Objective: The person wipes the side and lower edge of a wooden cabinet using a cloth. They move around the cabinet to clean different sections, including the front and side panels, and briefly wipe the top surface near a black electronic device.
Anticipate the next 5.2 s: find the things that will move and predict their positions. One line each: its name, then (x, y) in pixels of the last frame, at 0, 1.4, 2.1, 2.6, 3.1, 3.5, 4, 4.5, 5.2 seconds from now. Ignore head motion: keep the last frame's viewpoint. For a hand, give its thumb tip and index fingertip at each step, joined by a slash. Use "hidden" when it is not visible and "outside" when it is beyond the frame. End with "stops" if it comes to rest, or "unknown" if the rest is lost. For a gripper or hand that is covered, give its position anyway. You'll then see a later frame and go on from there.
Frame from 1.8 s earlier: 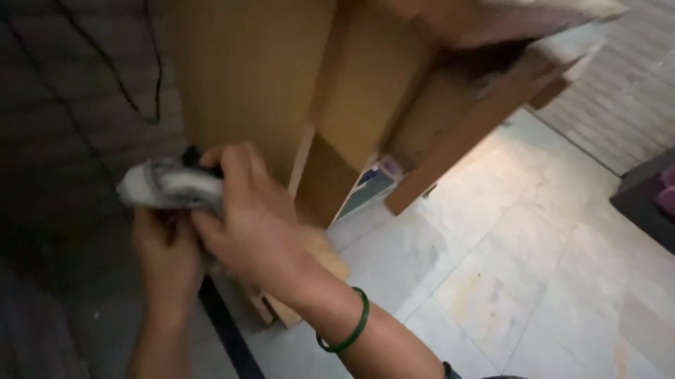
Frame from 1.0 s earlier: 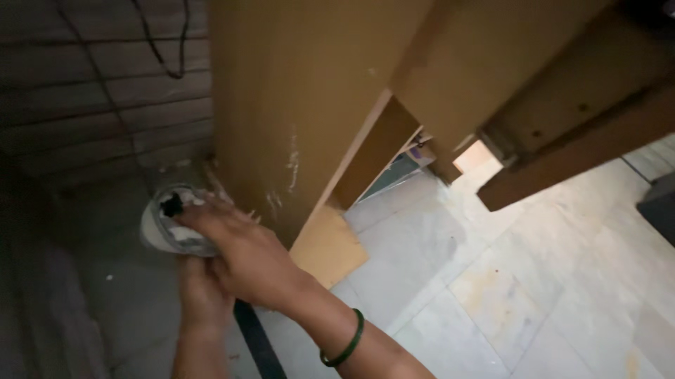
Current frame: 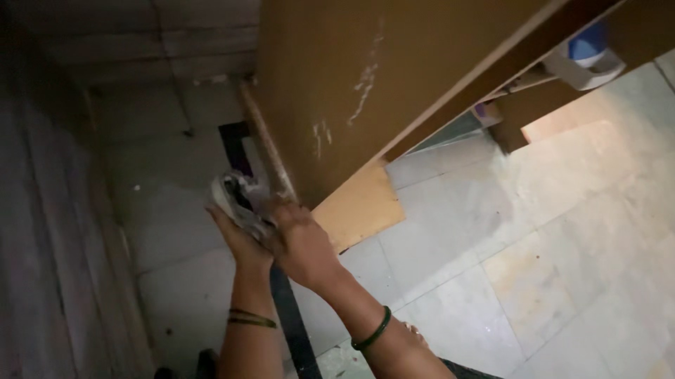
grey and black cloth: (245, 205) (238, 193) (325, 157) (344, 165) (338, 165) outside outside outside outside
left hand: (205, 206)/(231, 180) (220, 213)/(241, 190) (338, 165)/(325, 149) (353, 163)/(339, 154) (346, 159)/(329, 145) outside (475, 6)/outside (428, 30)/outside outside
right hand: (270, 235)/(266, 202) (241, 231)/(232, 197) (334, 124)/(355, 134) (353, 127)/(363, 119) (363, 143)/(362, 138) (369, 150)/(373, 142) (519, 8)/(518, 10) (470, 23)/(491, 23) (437, 56)/(456, 52)

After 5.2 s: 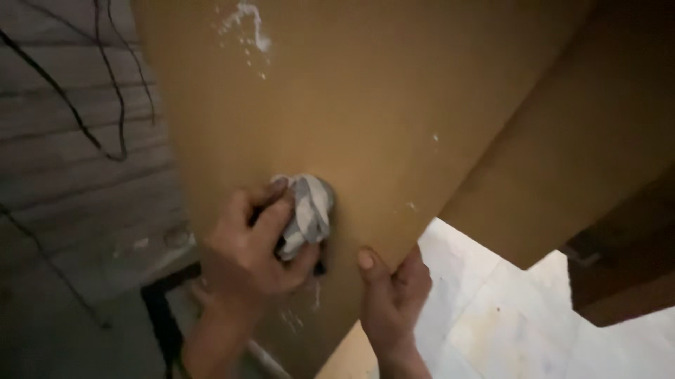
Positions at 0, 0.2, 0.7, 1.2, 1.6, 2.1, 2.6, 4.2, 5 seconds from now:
grey and black cloth: (304, 216) (297, 213) (210, 260) (196, 241) (486, 103) (301, 216) (340, 60) hidden (256, 162)
left hand: (308, 225)/(287, 188) (294, 233)/(280, 191) (205, 245)/(208, 218) (175, 272)/(212, 233) (205, 230)/(190, 168) (254, 240)/(256, 161) (251, 234)/(248, 153) (196, 245)/(175, 187) (235, 247)/(234, 174)
right hand: (369, 248)/(381, 231) (369, 245)/(381, 223) (249, 341)/(266, 293) (202, 313)/(187, 241) (483, 180)/(495, 79) (301, 265)/(289, 213) (327, 158)/(320, 93) (173, 120)/(170, 101) (261, 193)/(239, 159)

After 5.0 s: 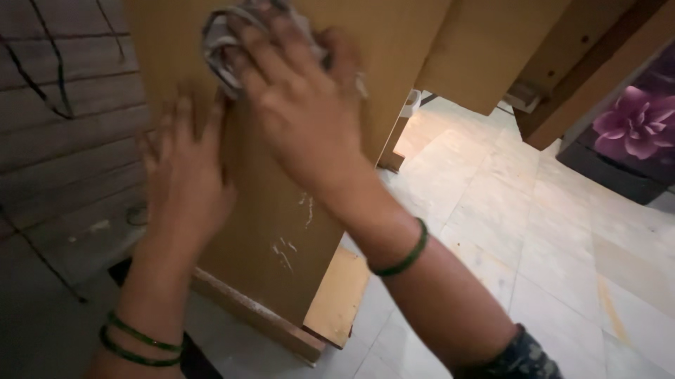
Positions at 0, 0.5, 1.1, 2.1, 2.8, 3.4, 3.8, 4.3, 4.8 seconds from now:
grey and black cloth: (253, 44) (286, 21) (345, 23) (318, 295) (253, 316) (233, 311) (218, 295) (184, 293) (175, 256)
left hand: (225, 174)/(218, 90) (241, 171)/(242, 93) (255, 170)/(265, 88) (243, 287)/(230, 263) (237, 341)/(232, 309) (222, 337)/(214, 306) (202, 329)/(188, 295) (178, 312)/(166, 283) (183, 301)/(184, 291)
right hand: (260, 80)/(235, 42) (275, 82)/(283, 30) (377, 59)/(370, 19) (331, 314)/(314, 297) (270, 326)/(265, 307) (243, 319)/(241, 295) (229, 306)/(222, 285) (206, 287)/(205, 271) (178, 277)/(184, 258)

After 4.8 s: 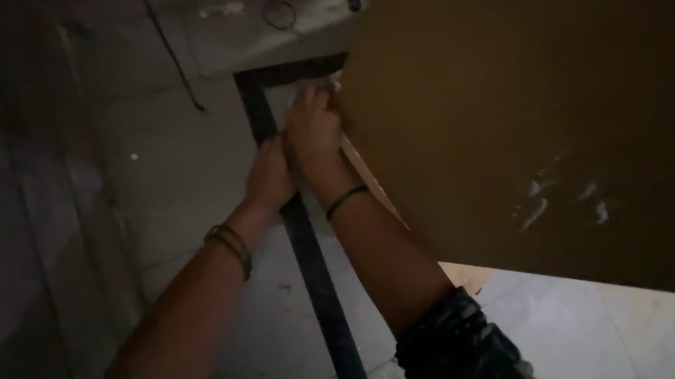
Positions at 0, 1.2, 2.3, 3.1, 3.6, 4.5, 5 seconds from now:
grey and black cloth: (304, 97) (408, 341) (375, 220) (385, 255) (396, 206) (421, 298) (408, 257)
left hand: (298, 159)/(302, 147) (337, 259)/(358, 221) (364, 221)/(375, 206) (313, 240)/(342, 215) (327, 256)/(343, 207) (352, 265)/(373, 208) (359, 269)/(383, 209)
right hand: (299, 125)/(313, 104) (408, 289)/(421, 271) (376, 253)/(397, 205) (389, 271)/(380, 246) (367, 217)/(369, 180) (411, 317)/(411, 284) (387, 279)/(390, 246)

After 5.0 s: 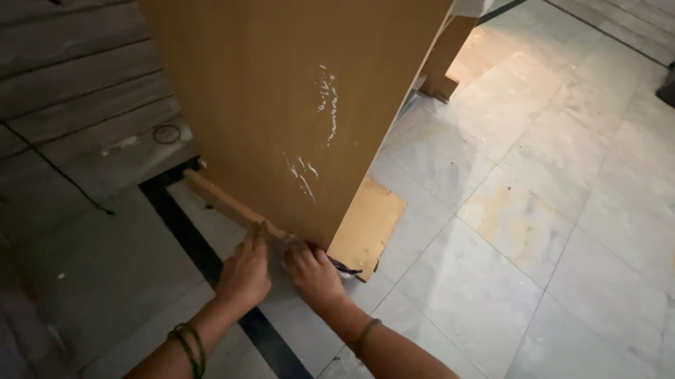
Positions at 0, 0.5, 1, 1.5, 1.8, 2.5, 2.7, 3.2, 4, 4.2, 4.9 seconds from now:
grey and black cloth: (306, 253) (333, 233) (403, 27) (353, 215) (330, 41) (381, 82) (375, 86) (336, 250) (237, 214) (279, 248) (343, 293)
left hand: (258, 269)/(259, 220) (261, 264)/(262, 219) (281, 236)/(276, 193) (290, 231)/(279, 188) (278, 234)/(277, 192) (280, 240)/(282, 198) (274, 245)/(277, 209) (268, 256)/(266, 224) (231, 271)/(231, 246) (257, 283)/(258, 260) (329, 290)/(329, 269)
right hand: (297, 276)/(289, 250) (327, 253)/(314, 237) (398, 56)/(384, 24) (342, 233)/(325, 213) (363, 89)/(337, 34) (405, 135)/(373, 113) (390, 121)/(371, 100) (323, 277)/(314, 261) (244, 230)/(239, 213) (288, 266)/(281, 246) (356, 268)/(347, 255)

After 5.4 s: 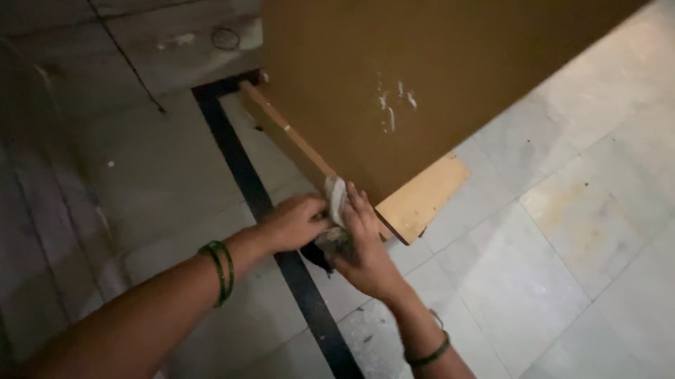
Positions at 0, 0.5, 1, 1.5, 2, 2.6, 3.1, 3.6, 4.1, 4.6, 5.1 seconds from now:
grey and black cloth: (333, 221) (257, 89) (301, 145) (324, 174) (227, 19) (328, 166) (427, 66) (347, 139) outside (376, 127) outside
left hand: (331, 220)/(331, 214) (249, 166)/(247, 136) (259, 169)/(261, 145) (267, 186)/(273, 151) (250, 165)/(250, 127) (282, 184)/(278, 141) (311, 170)/(297, 116) (306, 154)/(290, 93) (332, 147)/(318, 82) (335, 162)/(321, 91) (342, 160)/(334, 94)
right hand: (342, 246)/(354, 199) (254, 126)/(243, 92) (297, 168)/(295, 144) (323, 202)/(320, 178) (233, 74)/(223, 42) (337, 205)/(320, 180) (423, 109)/(408, 92) (322, 153)/(310, 123) outside (379, 157)/(363, 118) outside

